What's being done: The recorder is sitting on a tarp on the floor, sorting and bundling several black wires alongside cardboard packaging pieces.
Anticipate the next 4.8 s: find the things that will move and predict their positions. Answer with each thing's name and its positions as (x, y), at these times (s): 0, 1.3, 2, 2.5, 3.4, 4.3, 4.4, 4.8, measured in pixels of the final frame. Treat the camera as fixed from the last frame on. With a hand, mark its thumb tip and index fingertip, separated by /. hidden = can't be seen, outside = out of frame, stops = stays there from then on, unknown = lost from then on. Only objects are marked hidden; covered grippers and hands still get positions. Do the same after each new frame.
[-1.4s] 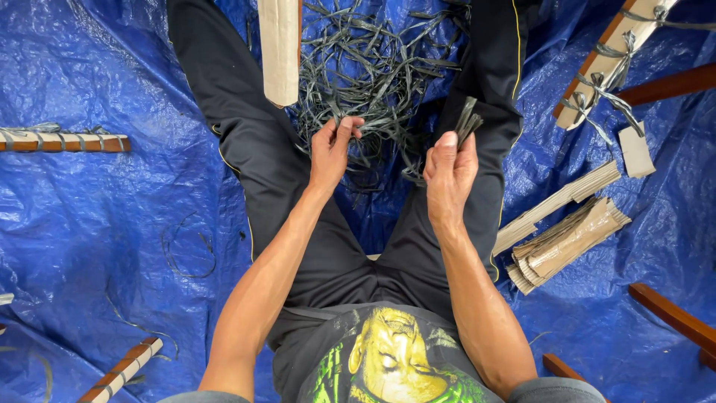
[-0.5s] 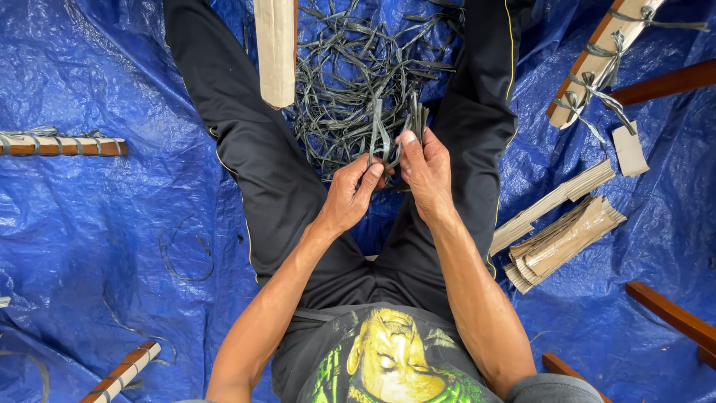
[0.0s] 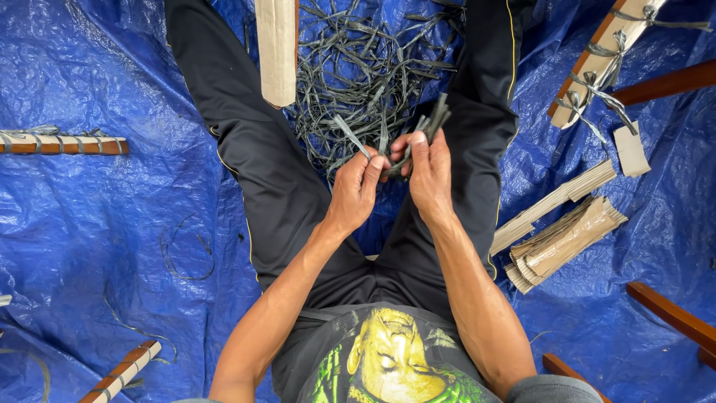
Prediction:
bundle of dark plastic strips: (426, 131) (411, 124) (509, 149) (493, 143) (442, 141) (501, 134) (504, 138) (499, 135)
left hand: (382, 158)/(385, 168) (391, 163)/(391, 170) (360, 162)/(360, 162) (371, 129)/(371, 115) (395, 167)/(399, 153) (388, 128)/(392, 119) (411, 121)/(413, 106) (400, 106)/(398, 91)
right hand: (414, 133)/(405, 141) (401, 135)/(396, 138) (538, 129)/(517, 148) (500, 132)/(480, 150) (449, 127)/(425, 122) (505, 125)/(484, 134) (504, 128)/(483, 139) (478, 132)/(466, 137)

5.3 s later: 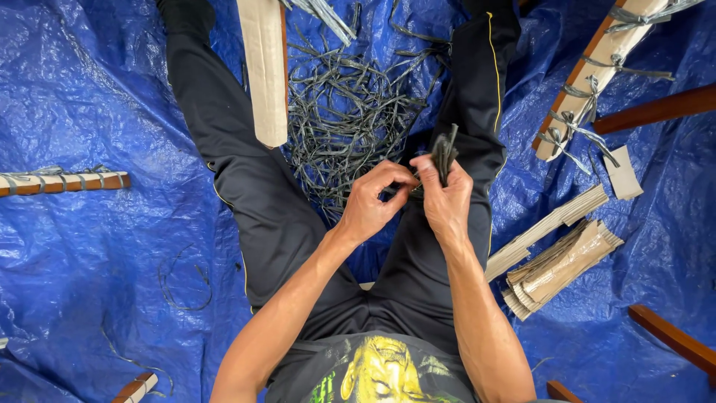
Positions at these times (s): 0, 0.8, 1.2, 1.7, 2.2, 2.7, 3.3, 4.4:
bundle of dark plastic strips: (443, 160) (590, 215) (581, 214) (580, 214) (540, 195) (429, 194) (426, 174) (467, 188)
left hand: (408, 188)/(410, 179) (398, 204)/(398, 191) (359, 160)/(360, 144) (412, 194)/(419, 188) (347, 158)/(352, 150) (353, 192)/(359, 188) (398, 193)/(388, 154) (382, 161)/(387, 149)
right hand: (422, 159)/(417, 161) (616, 214)/(558, 231) (607, 207)/(555, 230) (606, 214)/(554, 236) (565, 184)/(529, 211) (418, 190)/(415, 203) (419, 177)/(404, 195) (463, 164)/(452, 182)

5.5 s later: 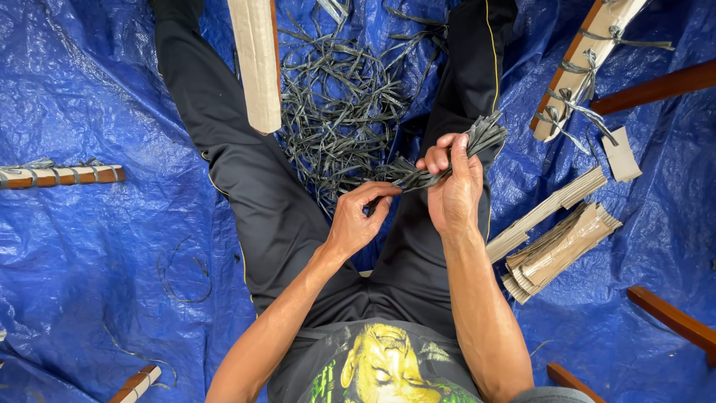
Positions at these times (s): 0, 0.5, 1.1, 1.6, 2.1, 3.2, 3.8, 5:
bundle of dark plastic strips: (453, 157) (524, 169) (483, 166) (438, 146) (459, 152) (452, 162) (390, 169) (441, 160)
left hand: (388, 198)/(397, 188) (350, 183)/(353, 179) (376, 158)/(381, 151) (392, 163)/(389, 151) (426, 203)/(419, 195) (348, 141)/(362, 136) (327, 139)/(357, 124) (319, 131)/(325, 143)
right hand: (467, 138)/(442, 143) (556, 146)/(528, 164) (494, 140)/(474, 154) (422, 144)/(406, 149) (463, 139)/(445, 157) (448, 151)/(436, 168) (371, 172)/(371, 164) (428, 149)/(419, 162)

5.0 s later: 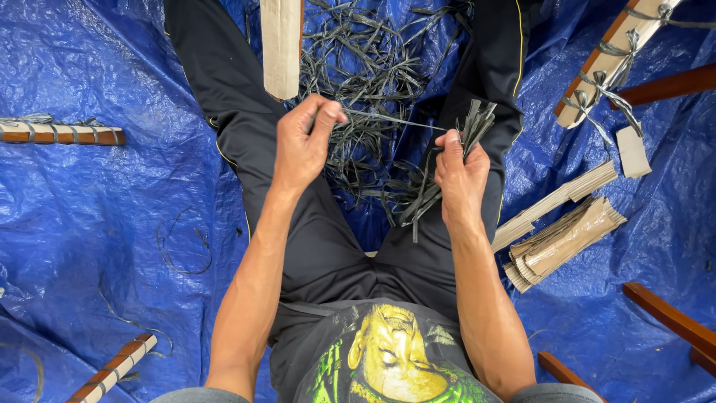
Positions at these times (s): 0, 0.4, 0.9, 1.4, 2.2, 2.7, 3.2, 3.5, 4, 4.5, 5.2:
bundle of dark plastic strips: (462, 146) (477, 142) (429, 134) (472, 76) (430, 74) (445, 80) (460, 69) (462, 66) (482, 79) (463, 107) (485, 116)
tangled pile of dark plastic strips: (358, 87) (358, 87) (358, 87) (358, 87) (358, 87) (361, 92) (370, 79) stops
left hand: (341, 106)/(344, 120) (347, 109)/(344, 105) (402, 141)/(395, 133) (410, 48)/(411, 32) outside (401, 104)/(390, 98) (460, 38)/outside (428, 57)/(425, 53) (388, 61)/(397, 71) (416, 111)/(414, 122) (396, 164)/(388, 176)
right hand: (449, 133)/(439, 146) (460, 130)/(447, 127) (403, 136)/(407, 129) (458, 82)/(454, 79) (419, 81)/(415, 89) (434, 81)/(430, 87) (447, 70)/(442, 73) (449, 68)/(445, 71) (468, 79)/(460, 94) (453, 101)/(433, 106) (495, 93)/(469, 85)

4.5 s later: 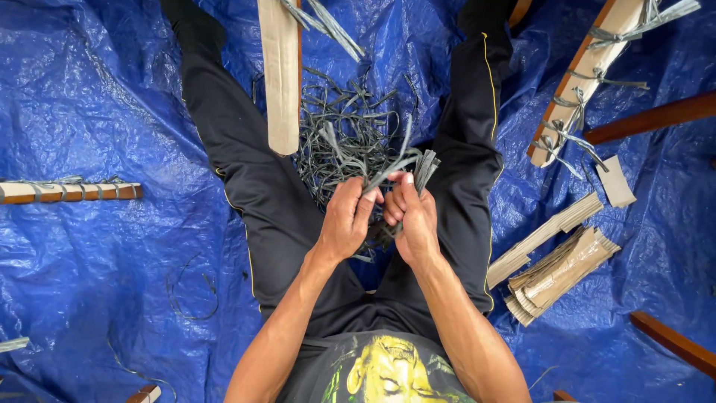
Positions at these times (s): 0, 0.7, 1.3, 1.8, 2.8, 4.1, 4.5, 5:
bundle of dark plastic strips: (418, 179) (437, 187) (458, 178) (461, 172) (446, 179) (432, 185) (453, 181) (476, 184)
left hand: (373, 190)/(374, 198) (365, 232)/(360, 243) (357, 234)/(356, 241) (356, 199)/(391, 212) (397, 211)/(395, 217) (386, 215)/(386, 209) (381, 212)/(381, 206) (353, 147)/(348, 132)
right hand: (408, 175)/(393, 179) (441, 168)/(420, 161) (470, 154)/(452, 152) (459, 159)/(444, 169) (452, 166)/(438, 183) (442, 162)/(416, 162) (463, 158)/(445, 172) (492, 167)/(472, 182)

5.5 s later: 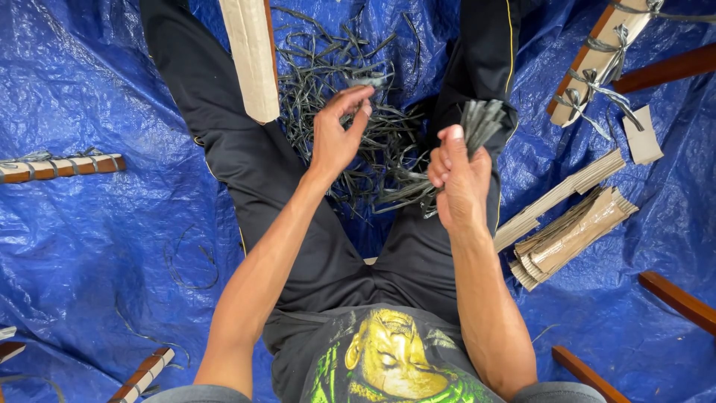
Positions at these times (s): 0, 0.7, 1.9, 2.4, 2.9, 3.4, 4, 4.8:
bundle of dark plastic strips: (464, 146) (460, 143) (438, 139) (457, 142) (503, 156) (477, 153) (431, 153) (471, 155)
left hand: (367, 109)/(371, 89) (388, 184)/(397, 172) (395, 153)/(401, 134) (411, 186)/(420, 167) (347, 137)/(353, 132) (362, 123)/(363, 111) (380, 190)/(389, 180) (362, 193)/(370, 190)
right hand: (460, 127)/(446, 141) (460, 123)/(437, 126) (421, 134)/(404, 138) (444, 135)/(429, 144) (533, 136)/(505, 150) (486, 136)/(468, 153) (431, 129)/(407, 126) (494, 123)/(472, 128)

